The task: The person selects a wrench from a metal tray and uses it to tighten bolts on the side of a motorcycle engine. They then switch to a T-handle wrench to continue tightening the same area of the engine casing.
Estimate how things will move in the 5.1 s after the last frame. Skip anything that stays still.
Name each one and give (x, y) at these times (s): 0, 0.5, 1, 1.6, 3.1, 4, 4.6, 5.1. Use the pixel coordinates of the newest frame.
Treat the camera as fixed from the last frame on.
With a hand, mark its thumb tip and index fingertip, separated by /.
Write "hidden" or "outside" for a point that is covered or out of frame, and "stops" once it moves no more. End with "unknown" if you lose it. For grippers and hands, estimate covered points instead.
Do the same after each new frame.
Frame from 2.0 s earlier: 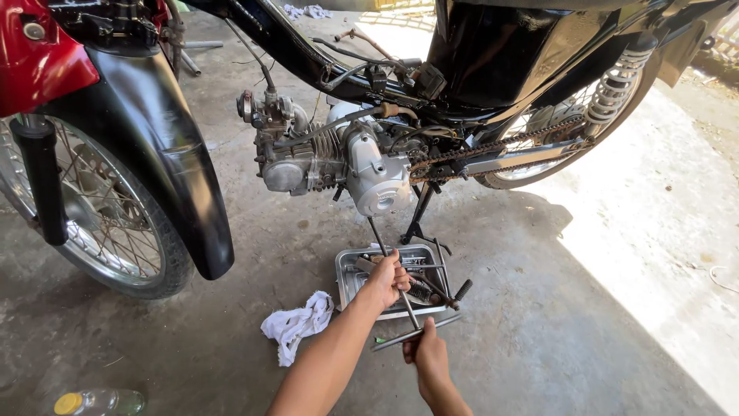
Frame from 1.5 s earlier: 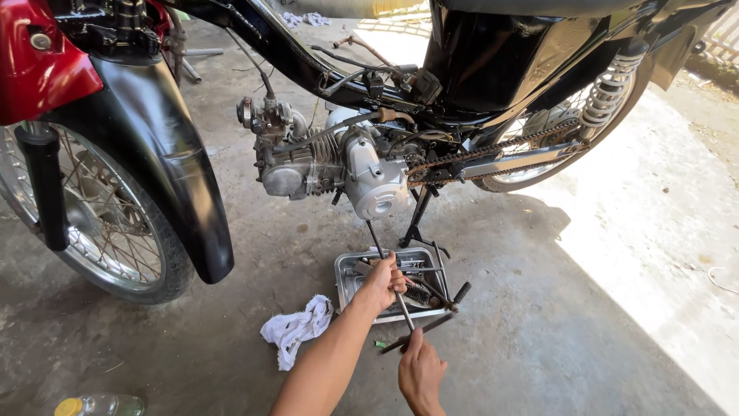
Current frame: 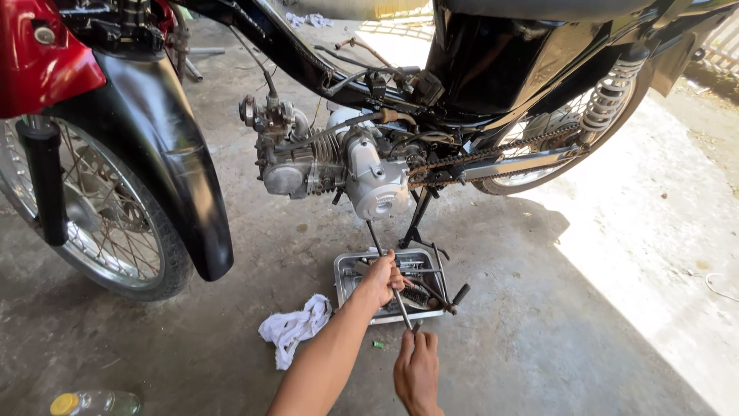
left hand: (393, 248)/(387, 266) (391, 247)/(388, 264) (394, 246)/(390, 263) (392, 247)/(389, 265) (392, 246)/(389, 262) (392, 255)/(410, 285) (400, 271)/(418, 291) (405, 266)/(412, 284)
right hand: (409, 331)/(406, 334) (419, 333)/(409, 335) (416, 337)/(415, 332) (412, 342)/(424, 334) (393, 339)/(408, 314) (402, 300)/(394, 304) (410, 294)/(395, 302) (408, 297)/(401, 297)

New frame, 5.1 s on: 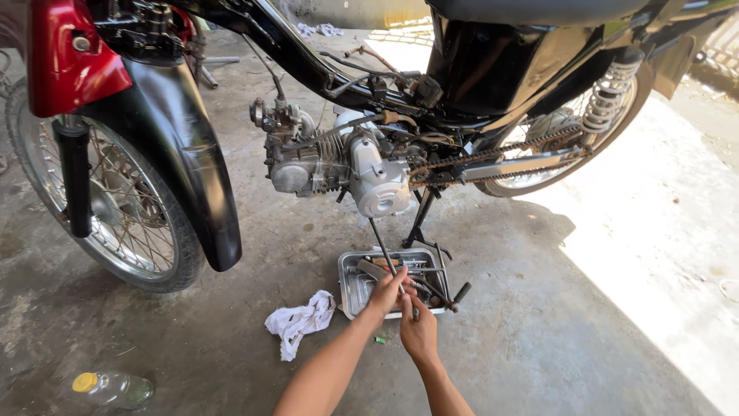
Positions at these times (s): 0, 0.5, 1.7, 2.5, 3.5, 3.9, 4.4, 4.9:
long steel T-handle socket wrench: (398, 282) (399, 282) (400, 285) (370, 356) (376, 375) stops
left hand: (406, 265)/(412, 284) (404, 277)/(412, 290) (413, 280)/(418, 314) (374, 345)/(369, 355) (333, 316)/(330, 324) (328, 325)/(323, 333) (326, 328)/(316, 335) (322, 329)/(309, 337)
right hand: (408, 296)/(402, 296) (408, 294)/(399, 304) (403, 299)/(397, 303) outside/(382, 377) (441, 326)/(439, 308) (441, 285)/(435, 276) (438, 273)/(428, 271) (436, 271)/(432, 271)

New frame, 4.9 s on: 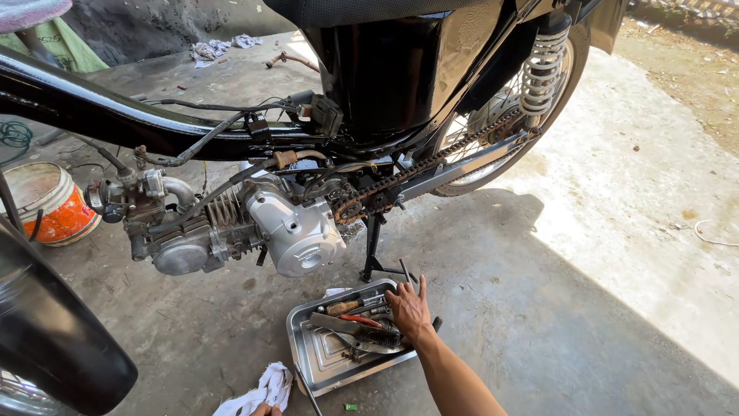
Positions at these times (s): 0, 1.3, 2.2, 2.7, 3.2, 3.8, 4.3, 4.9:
dark-shafted T-handle socket wrench: (379, 305) (371, 372) (374, 292) (374, 310) (381, 304) stops
left hand: (277, 402)/outside (351, 323)/(356, 323) (363, 265)/(345, 246) (372, 278)/(383, 301) (375, 269)/(384, 291) (378, 273)/(383, 294) (375, 269)/(380, 287) (376, 266)/(379, 283)
right hand: (395, 300)/(390, 300) outside/(384, 393) (392, 350)/(378, 305) (387, 340)/(378, 345) (432, 369)/(416, 317) (412, 345)/(389, 380) (413, 342)/(415, 383) (416, 353)/(405, 392)

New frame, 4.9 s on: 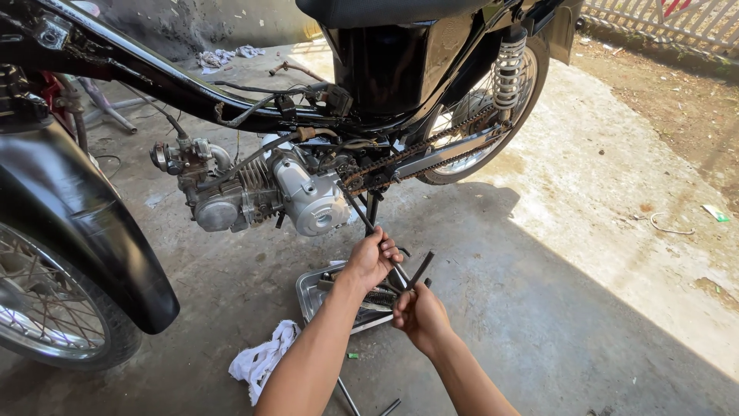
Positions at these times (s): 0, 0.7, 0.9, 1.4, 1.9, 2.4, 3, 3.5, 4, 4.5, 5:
right hand: (415, 283)/(407, 308) (404, 278)/(414, 299) (411, 279)/(394, 289) (421, 271)/(411, 290) (415, 276)/(414, 295) (421, 281)/(420, 295) (424, 281)/(420, 298) (422, 274)/(399, 283) (413, 279)/(424, 280) (432, 285)/(444, 268) (389, 265)/(392, 265)

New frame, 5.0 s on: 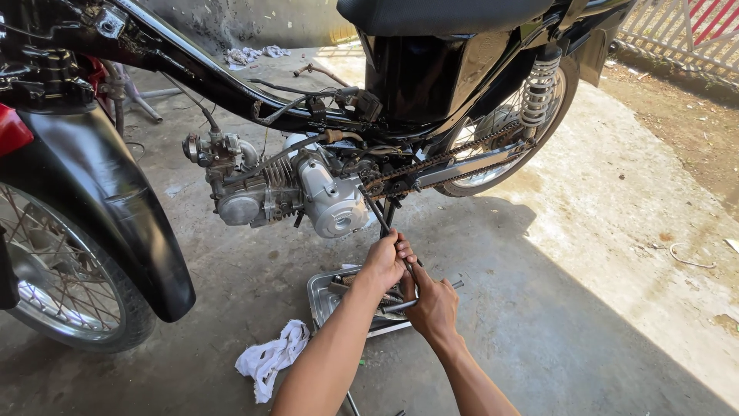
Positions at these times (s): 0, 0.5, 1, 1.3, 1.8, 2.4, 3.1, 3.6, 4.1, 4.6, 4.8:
left hand: (392, 228)/(401, 238) (390, 227)/(402, 234) (393, 229)/(386, 218) (389, 232)/(379, 220) (390, 230)/(382, 216) (384, 225)/(383, 212) (391, 226)/(385, 212) (389, 227)/(381, 213) (389, 227)/(382, 213) (422, 317)/(408, 270) (432, 289)/(432, 276)
right hand: (406, 276)/(409, 277) (403, 273)/(405, 270) (414, 273)/(415, 273) (410, 279)/(415, 280) (409, 275)/(413, 259) (412, 271)/(407, 264) (417, 272)/(409, 260) (415, 273)/(408, 261) (413, 272)/(408, 262) (408, 283)/(405, 268) (411, 293)/(420, 297)

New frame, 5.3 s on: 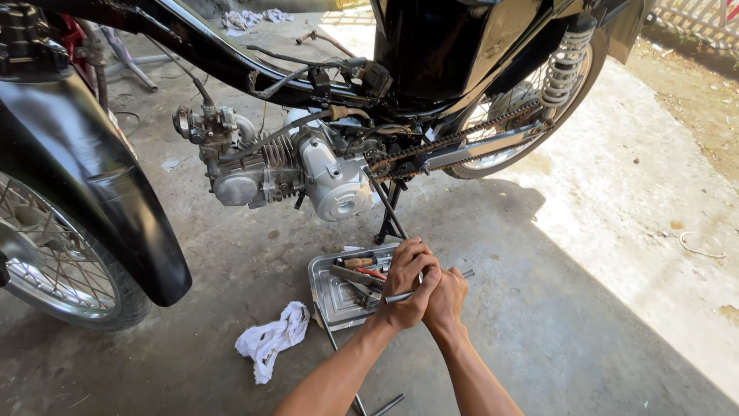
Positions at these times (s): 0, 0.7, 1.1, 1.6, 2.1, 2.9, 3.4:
dark-shafted T-handle socket wrench: (405, 238) (404, 236) (404, 237) (403, 238) (403, 237) (404, 238) (423, 253)
left hand: (441, 271)/(437, 272) (444, 272)/(438, 274) (446, 273)/(437, 275) (447, 274)/(438, 274) (448, 274)/(439, 274) (450, 274)/(440, 273) (429, 326)/(429, 277)
right hand: (417, 278)/(431, 293) (417, 280)/(426, 291) (418, 278)/(423, 285) (418, 277)/(418, 280) (416, 274)/(417, 276) (415, 272)/(417, 272) (436, 288)/(438, 283)

